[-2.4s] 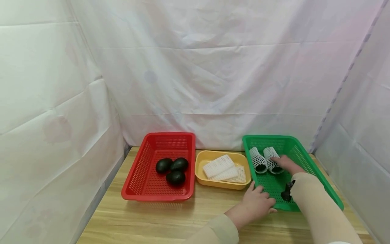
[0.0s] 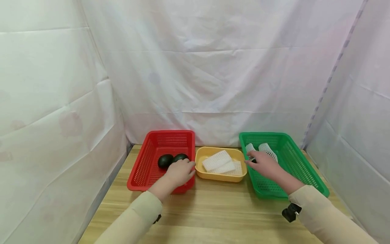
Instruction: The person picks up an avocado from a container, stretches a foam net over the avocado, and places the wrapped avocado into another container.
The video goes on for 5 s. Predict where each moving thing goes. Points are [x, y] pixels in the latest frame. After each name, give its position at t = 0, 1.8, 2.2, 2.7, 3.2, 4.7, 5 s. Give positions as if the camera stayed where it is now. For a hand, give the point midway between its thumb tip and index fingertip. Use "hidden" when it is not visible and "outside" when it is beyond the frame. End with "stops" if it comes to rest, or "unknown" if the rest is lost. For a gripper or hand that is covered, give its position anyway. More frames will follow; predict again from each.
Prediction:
dark green avocado: hidden [178, 177] [180, 170] [182, 158] [190, 161] [206, 177] [211, 175]
left hand: [195, 170] [180, 176] [182, 172] [183, 157] [191, 160] [206, 179] [210, 178]
right hand: [245, 160] [224, 192] [225, 192] [226, 191] [224, 188] [216, 176] [219, 177]

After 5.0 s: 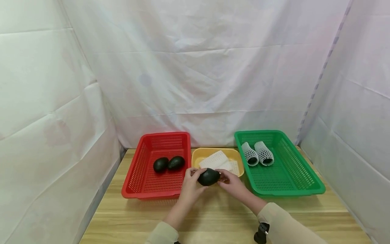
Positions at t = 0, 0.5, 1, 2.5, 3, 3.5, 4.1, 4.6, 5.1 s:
dark green avocado: [208, 177] [215, 179] [218, 185] stops
right hand: [216, 178] [225, 178] [227, 184] [226, 186] [228, 184] [229, 184] [230, 186] [219, 179] [210, 176]

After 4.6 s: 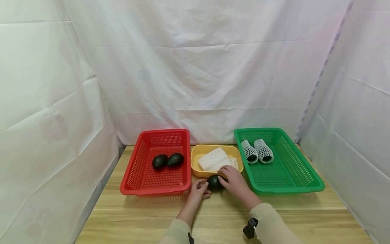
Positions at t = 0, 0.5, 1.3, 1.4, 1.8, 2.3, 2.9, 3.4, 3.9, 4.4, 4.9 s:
white foam net: [213, 159] [213, 159] [212, 155] [212, 155] [213, 155] [217, 158] [215, 169] [216, 170] [218, 166] [222, 168] [226, 166]
left hand: [207, 183] [208, 184] [209, 185] [208, 185] [208, 184] [208, 184] [208, 184] [208, 183] [212, 181] [216, 183] [214, 175]
right hand: [218, 177] [209, 174] [215, 163] [215, 163] [219, 160] [222, 156] [217, 169] [221, 175] [222, 169] [225, 171] [231, 169]

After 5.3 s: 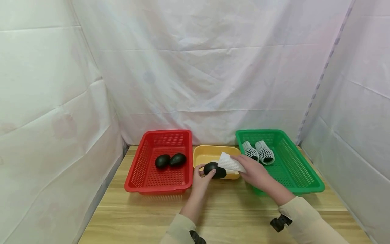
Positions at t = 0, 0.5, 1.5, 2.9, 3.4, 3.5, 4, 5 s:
dark green avocado: [215, 171] [208, 164] [210, 165] [217, 166] [219, 166] [218, 167] [218, 168] [218, 170]
white foam net: [231, 163] [233, 163] [227, 167] [225, 166] [225, 166] [224, 166] [224, 168] [219, 170]
left hand: [210, 168] [200, 162] [203, 163] [213, 166] [209, 164] [207, 165] [207, 168] [209, 169]
right hand: [235, 166] [237, 166] [228, 170] [220, 168] [220, 168] [220, 168] [220, 170] [213, 172]

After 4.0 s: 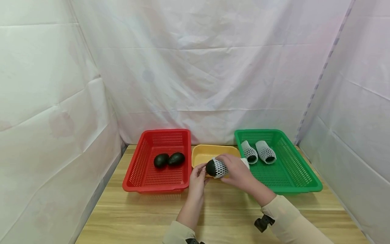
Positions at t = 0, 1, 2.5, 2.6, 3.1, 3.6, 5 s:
dark green avocado: [217, 167] [217, 170] [214, 169] [214, 168] [208, 162] [210, 159] [258, 153]
white foam net: [222, 167] [218, 170] [215, 167] [214, 164] [205, 157] [207, 155] [252, 150]
left hand: [206, 167] [208, 169] [212, 164] [210, 163] [195, 158] [198, 160] [254, 177]
right hand: [218, 169] [211, 172] [208, 170] [209, 171] [213, 171] [218, 164] [256, 153]

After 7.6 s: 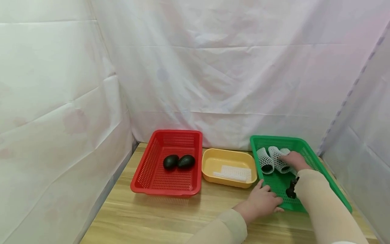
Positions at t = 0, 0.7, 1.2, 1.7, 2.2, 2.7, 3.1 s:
dark green avocado: [290, 160] [288, 159] [289, 159] [294, 164] [295, 169] hidden hidden
white foam net: [287, 155] [286, 154] [287, 154] [292, 160] [299, 166] stops
left hand: [285, 210] [285, 211] [286, 210] [286, 210] [284, 210] [267, 192] [243, 187]
right hand: [285, 163] [284, 163] [284, 163] [284, 153] [276, 153] [271, 157] [266, 160]

